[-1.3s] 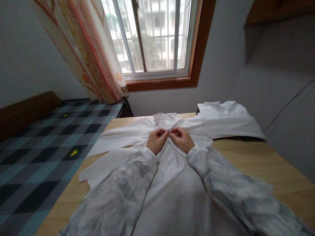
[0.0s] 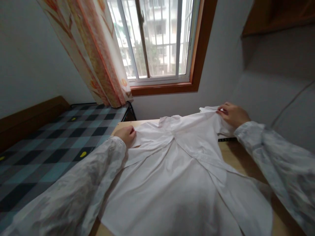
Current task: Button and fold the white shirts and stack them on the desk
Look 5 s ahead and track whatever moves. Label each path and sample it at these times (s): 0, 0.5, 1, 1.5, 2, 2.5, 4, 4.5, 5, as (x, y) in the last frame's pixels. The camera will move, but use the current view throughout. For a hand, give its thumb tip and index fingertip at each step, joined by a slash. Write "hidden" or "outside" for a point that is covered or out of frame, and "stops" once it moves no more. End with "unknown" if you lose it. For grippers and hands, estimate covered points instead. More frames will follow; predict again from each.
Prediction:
white button-up shirt: (176, 157) (179, 142) (179, 145) (179, 146) (178, 147) stops
left hand: (136, 133)/(134, 134) (143, 124)/(140, 123) (161, 139)/(159, 139) (175, 146)/(164, 150) (174, 136)/(172, 137) stops
right hand: (217, 112)/(217, 111) (207, 105)/(206, 104) (195, 137)/(196, 139) (180, 143)/(180, 141) (179, 137)/(180, 137) (178, 138)/(179, 137) (178, 138)/(176, 136) (177, 139)/(174, 138) (177, 136)/(177, 136)

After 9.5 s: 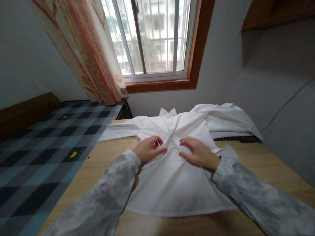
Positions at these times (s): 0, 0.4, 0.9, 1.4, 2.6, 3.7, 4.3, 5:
left hand: (168, 149)/(163, 146) (164, 145)/(161, 154) (165, 138)/(163, 142) (175, 148)/(170, 150) (175, 149)/(170, 154) (172, 146)/(172, 150) (176, 150)/(173, 151) (173, 147)/(170, 148)
right hand: (180, 153)/(179, 146) (180, 148)/(178, 149) (179, 137)/(177, 140) (178, 146)/(176, 146) (176, 148)/(175, 148) (175, 150)/(175, 147) (178, 146)/(180, 145) (178, 152)/(174, 150)

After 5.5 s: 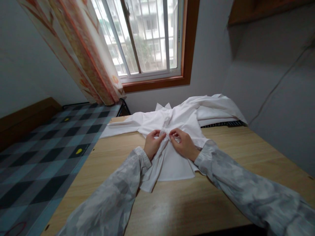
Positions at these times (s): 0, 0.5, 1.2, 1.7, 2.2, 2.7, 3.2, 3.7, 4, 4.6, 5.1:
left hand: (167, 134)/(164, 134) (168, 136)/(165, 135) (168, 136)/(165, 135) (168, 135)/(166, 136) (170, 136)/(169, 137) (163, 148)/(160, 143) (161, 144)/(156, 144) (153, 132)/(154, 138) (162, 137)/(161, 138) (167, 143)/(166, 142) (167, 143)/(166, 143)
right hand: (171, 137)/(169, 136) (168, 137)/(168, 137) (170, 139)/(169, 138) (170, 139)/(169, 140) (170, 137)/(169, 139) (187, 147)/(183, 142) (178, 139)/(174, 138) (178, 135)/(180, 138) (175, 131)/(176, 134) (167, 143)/(167, 143) (168, 142)/(168, 142)

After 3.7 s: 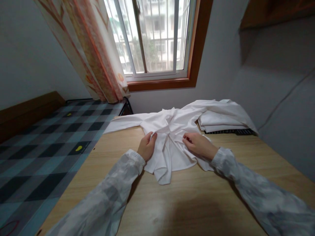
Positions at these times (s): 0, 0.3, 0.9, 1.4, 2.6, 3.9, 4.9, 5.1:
left hand: (157, 134)/(158, 140) (167, 140)/(165, 141) (172, 147)/(170, 146) (172, 147)/(170, 147) (172, 147)/(170, 149) stops
right hand: (183, 140)/(184, 143) (181, 135)/(181, 138) (172, 147)/(172, 147) (173, 146)/(173, 147) (171, 148)/(171, 145) (173, 149)/(173, 149) (174, 149)/(174, 152) (174, 148)/(174, 151)

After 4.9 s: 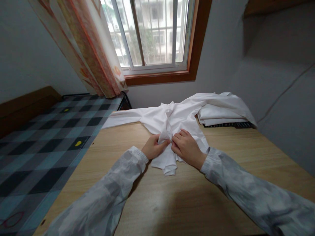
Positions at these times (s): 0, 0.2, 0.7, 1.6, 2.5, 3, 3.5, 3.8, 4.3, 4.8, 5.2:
white button-up shirt: (171, 127) (171, 127) (172, 128) (173, 129) (172, 128) (173, 128) (173, 127) (171, 129) (169, 132) stops
left hand: (172, 141)/(167, 146) (172, 141)/(169, 144) (173, 142)/(170, 145) (148, 119)/(151, 132) (124, 122)/(125, 125) unknown
right hand: (173, 143)/(173, 146) (173, 142)/(173, 145) (173, 140)/(174, 146) (197, 119)/(196, 117) (201, 104)/(201, 107) (199, 113)/(204, 116) (206, 115)/(208, 118) (206, 119)/(210, 120) (190, 144)/(193, 143) (191, 147)/(193, 145) (196, 123)/(199, 127)

